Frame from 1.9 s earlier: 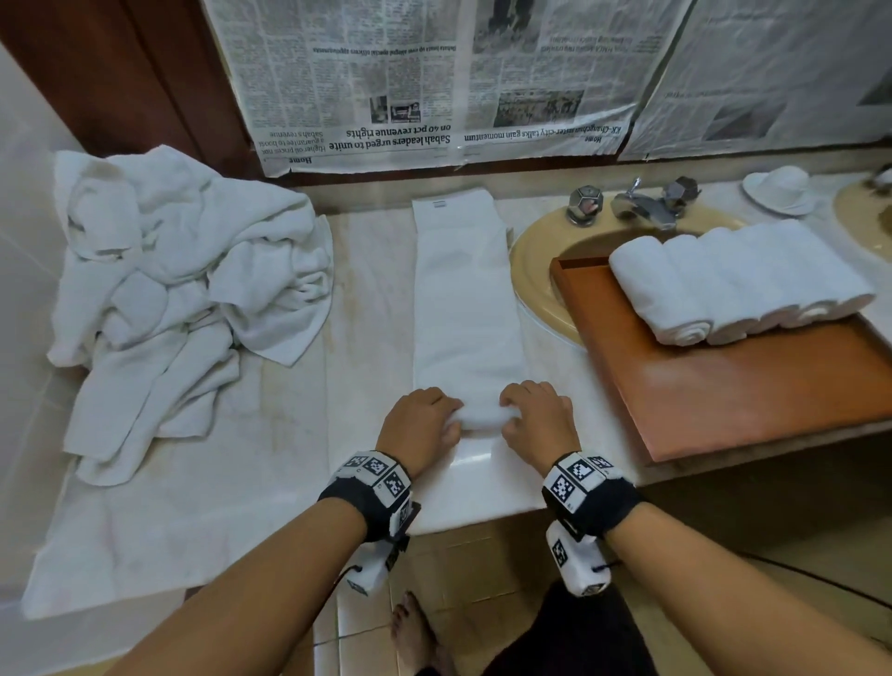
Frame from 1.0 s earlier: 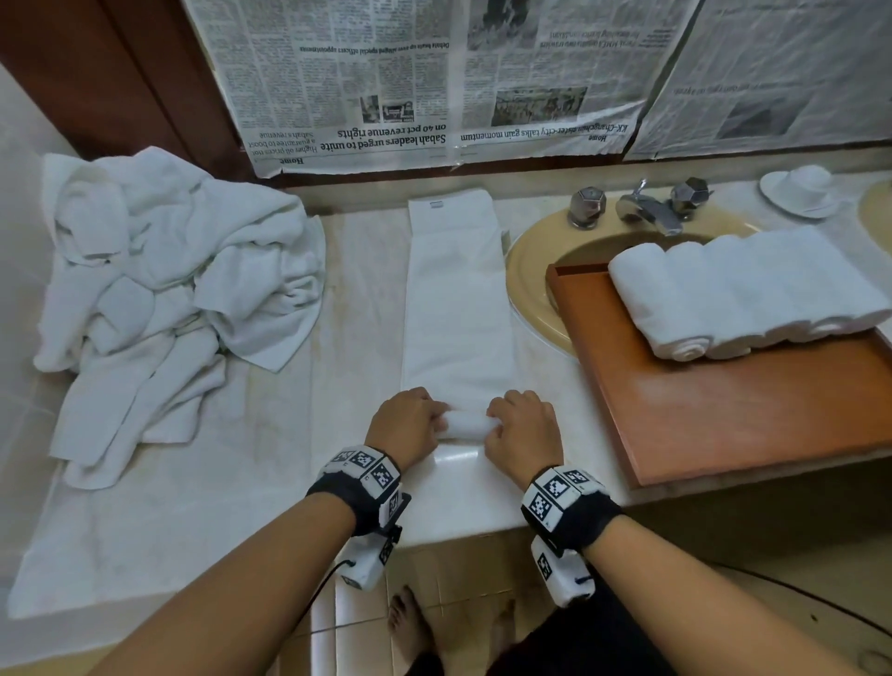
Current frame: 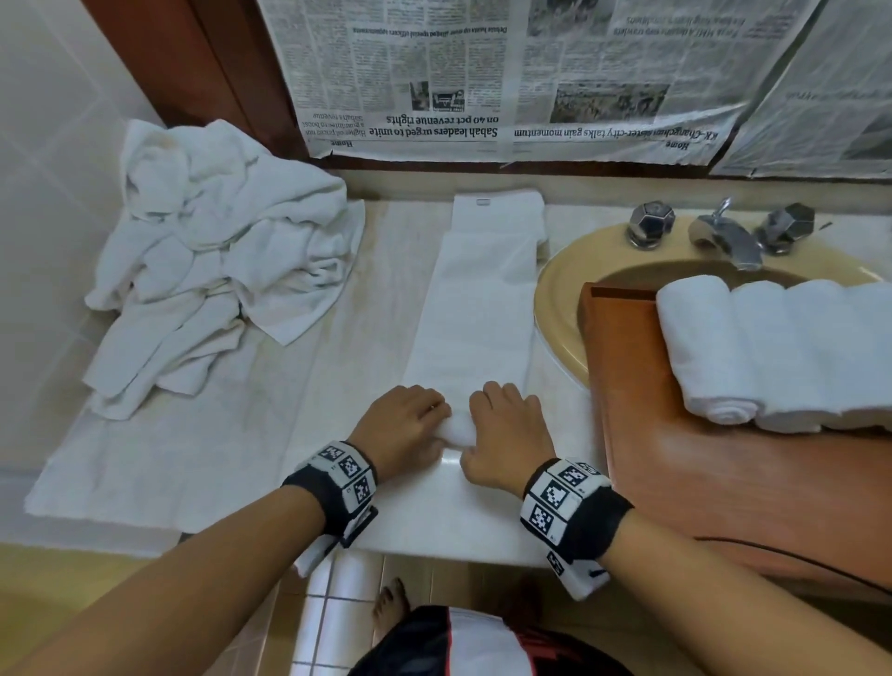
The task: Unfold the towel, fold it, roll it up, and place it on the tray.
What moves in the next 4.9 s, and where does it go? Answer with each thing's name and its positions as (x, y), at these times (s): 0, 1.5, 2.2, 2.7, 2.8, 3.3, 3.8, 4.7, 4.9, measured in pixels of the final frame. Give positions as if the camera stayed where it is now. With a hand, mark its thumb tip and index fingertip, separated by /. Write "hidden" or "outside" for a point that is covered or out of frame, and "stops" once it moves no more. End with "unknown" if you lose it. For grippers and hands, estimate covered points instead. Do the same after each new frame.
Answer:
white hand towel: (475, 323) (457, 328) (460, 318) (462, 329) (462, 327) (459, 327) (457, 334) (459, 322) (464, 330)
left hand: (429, 448)/(438, 422) (422, 459)/(420, 424) (405, 445)/(423, 411) (424, 401)/(429, 391) (419, 408)/(430, 398) (425, 445)/(433, 410) (435, 421)/(445, 395) (424, 410)/(446, 384) (443, 433)/(443, 388)
right hand: (468, 440)/(477, 413) (445, 432)/(450, 418) (440, 462)/(456, 421) (442, 415)/(450, 396) (448, 401)/(454, 388) (442, 445)/(456, 414) (451, 427)/(457, 405) (467, 438)/(468, 402) (460, 414)/(465, 387)

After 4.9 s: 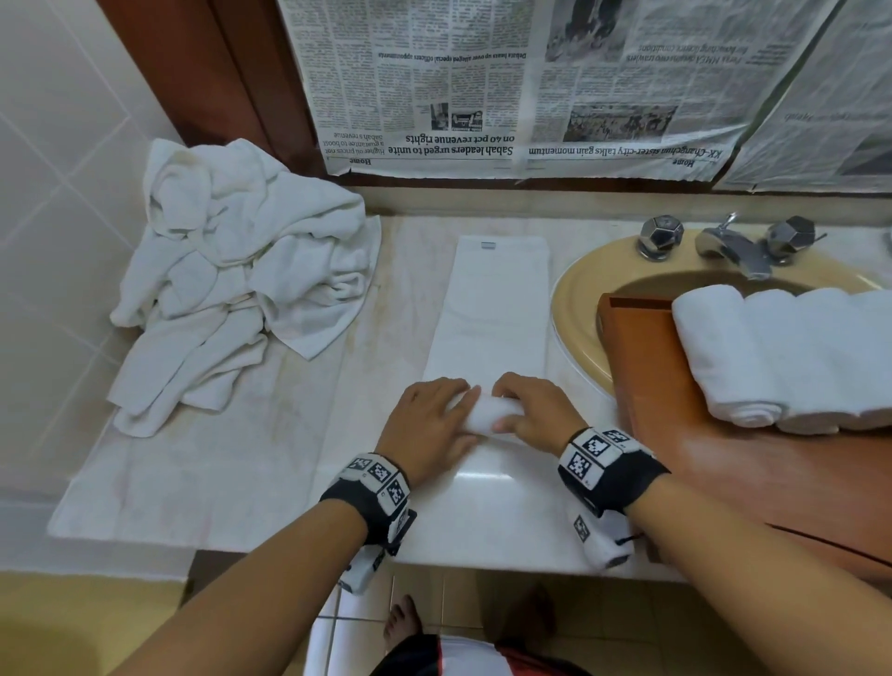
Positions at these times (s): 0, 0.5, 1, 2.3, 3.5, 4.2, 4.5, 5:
white hand towel: (492, 340) (481, 351) (480, 366) (474, 388) stops
left hand: (475, 442)/(473, 397) (481, 414)/(472, 406) (481, 432)/(476, 419) (472, 454)/(459, 416) (459, 455)/(451, 412) (454, 421)/(447, 396) (452, 388)/(450, 372) (467, 424)/(454, 390)
right hand: (491, 424)/(494, 396) (488, 473)/(499, 425) (484, 421)/(489, 406) (488, 449)/(548, 412) (465, 417)/(484, 417) (466, 429)/(472, 396) (470, 402)/(475, 389) (463, 411)/(487, 388)

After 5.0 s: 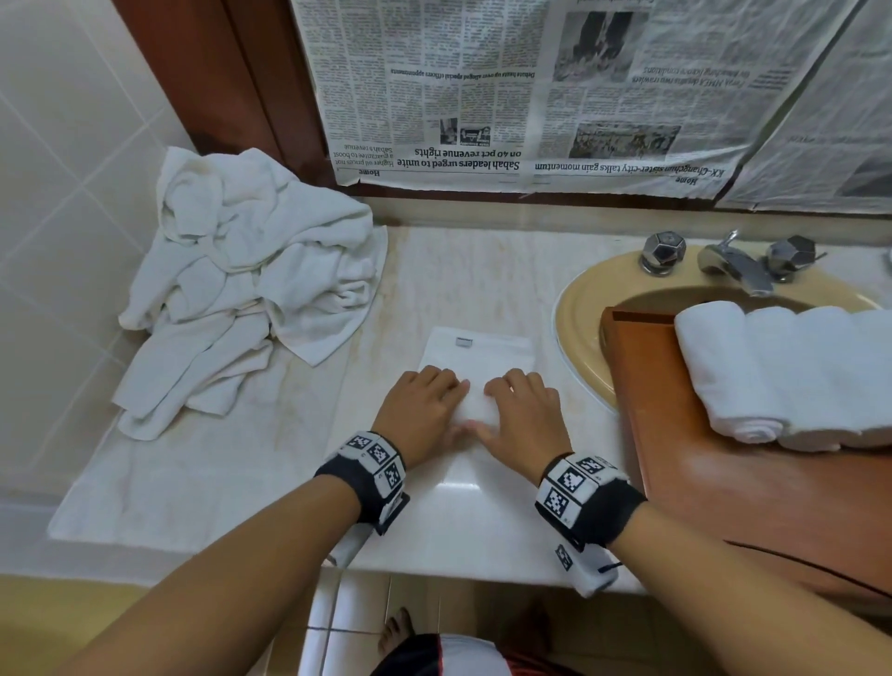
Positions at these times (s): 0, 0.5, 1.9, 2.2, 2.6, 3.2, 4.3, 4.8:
white hand towel: (475, 396) (482, 436) (483, 424) (483, 416) (472, 418) (465, 470) (674, 376) (678, 346)
left hand: (469, 434)/(457, 400) (478, 433)/(471, 423) (465, 462)/(475, 390) (458, 459)/(462, 402) (457, 456)/(461, 410) (456, 498)/(473, 440) (502, 398)/(492, 357) (518, 389)/(509, 351)
right hand: (466, 421)/(490, 398) (489, 454)/(490, 433) (473, 427)/(491, 412) (474, 406)/(487, 389) (475, 455)/(485, 398) (473, 514)/(492, 467) (651, 384)/(713, 364) (655, 366)/(676, 326)

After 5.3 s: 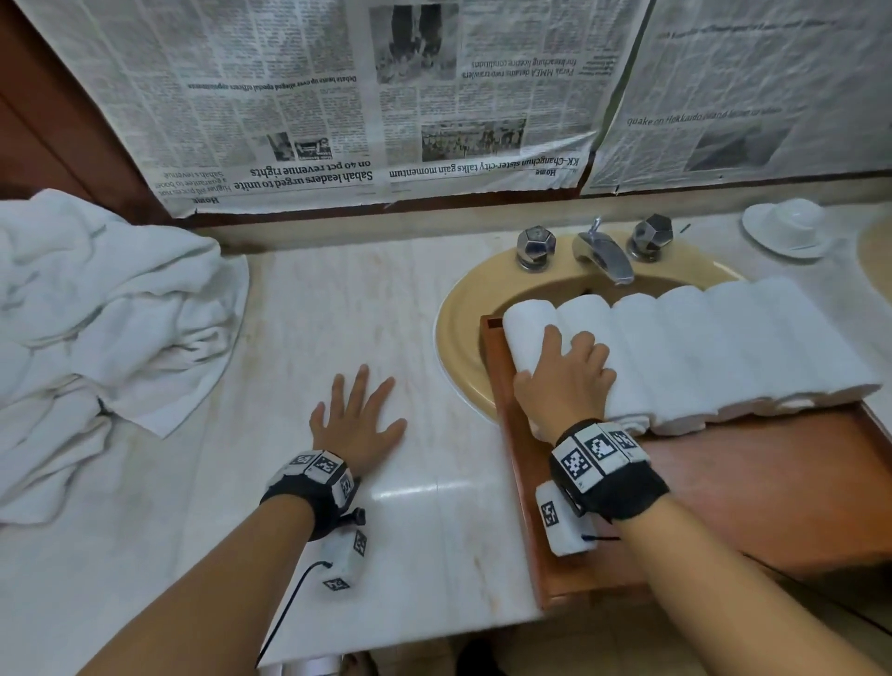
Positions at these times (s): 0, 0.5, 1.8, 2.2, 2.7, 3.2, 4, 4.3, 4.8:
white hand towel: (538, 355) (504, 379) stops
white hand towel: hidden hidden outside outside (20, 300) (143, 216) (156, 305) (148, 303) (197, 356)
left hand: (401, 419)/(390, 377) (318, 500)/(333, 443) outside outside outside outside (9, 11)/outside outside outside
right hand: (531, 369)/(552, 332) (336, 446)/(360, 412) (286, 480)/(318, 408) (224, 384)/(260, 361) outside outside (228, 152)/(201, 87) (359, 168)/(342, 181) (322, 214)/(337, 200)

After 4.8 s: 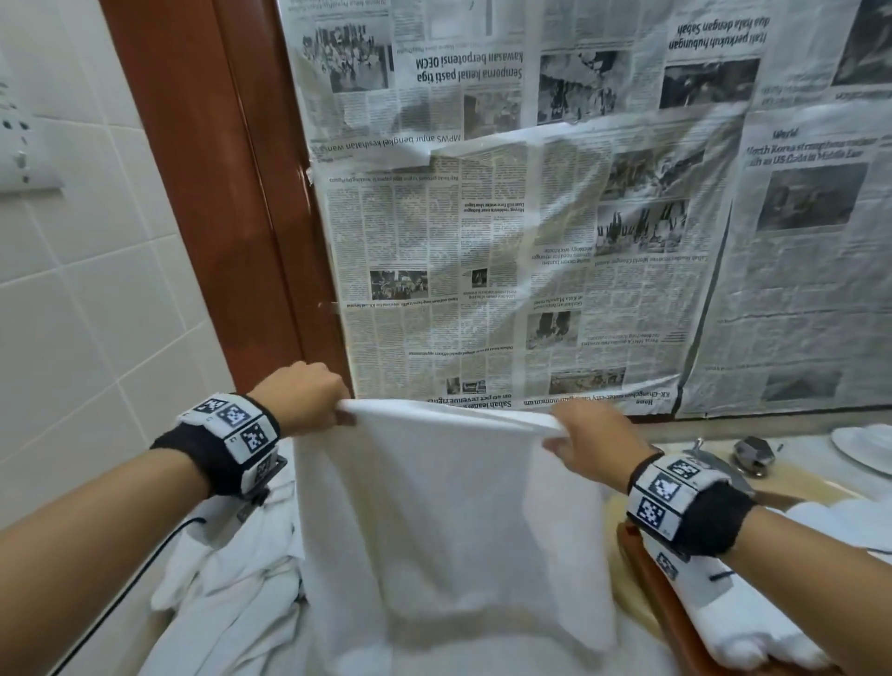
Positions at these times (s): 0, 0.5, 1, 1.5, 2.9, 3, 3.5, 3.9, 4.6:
white hand towel: (453, 537) (448, 493) (423, 465) (492, 620) (506, 655) (505, 661) outside outside outside
left hand: (356, 419)/(341, 413) (317, 460)/(304, 488) (421, 276)/(428, 282) (391, 651)/(383, 633) outside outside outside outside (403, 673)/outside
right hand: (541, 438)/(550, 430) (544, 473)/(562, 484) (543, 427)/(518, 431) (591, 667)/outside outside outside outside outside (595, 661)/(612, 645)

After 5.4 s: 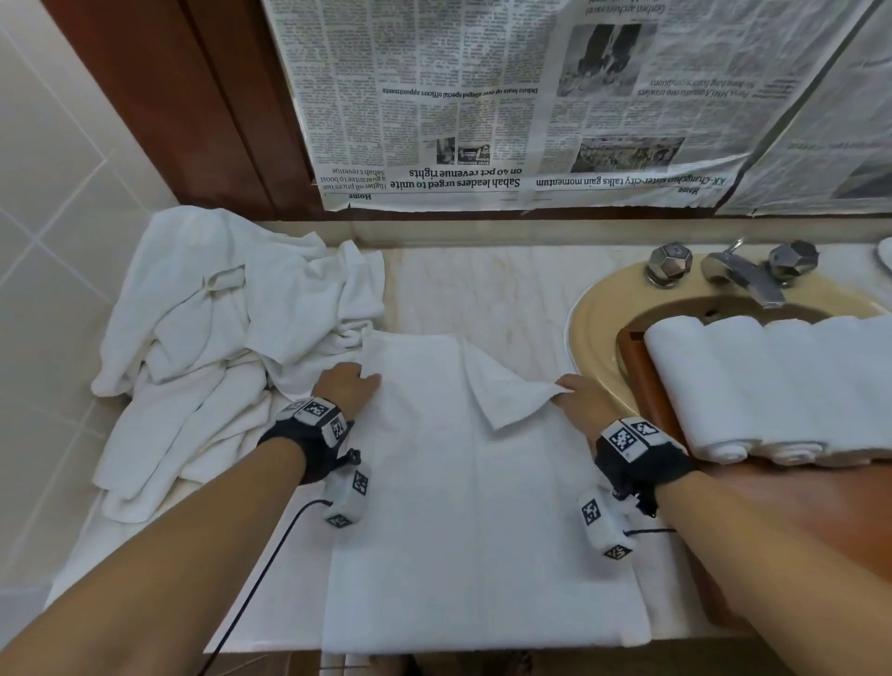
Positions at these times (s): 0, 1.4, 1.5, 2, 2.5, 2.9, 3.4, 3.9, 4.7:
white hand towel: (477, 488) (482, 406) (482, 403) (479, 414) (474, 446) (459, 456) (488, 443) (479, 422) (481, 425)
left hand: (378, 374)/(364, 391) (440, 337)/(437, 303) (442, 332)/(438, 298) (411, 328)/(393, 296) (413, 408)/(403, 364) (386, 455)/(392, 415) (412, 419)/(410, 408) (602, 424)/(590, 423) (581, 384)/(576, 393)
right hand: (558, 397)/(552, 406) (509, 337)/(533, 310) (510, 332)/(532, 304) (513, 340)/(539, 308) (523, 416)/(546, 379) (537, 479)/(560, 434) (565, 409)/(582, 427) (568, 289)/(570, 293) (563, 251)/(572, 246)

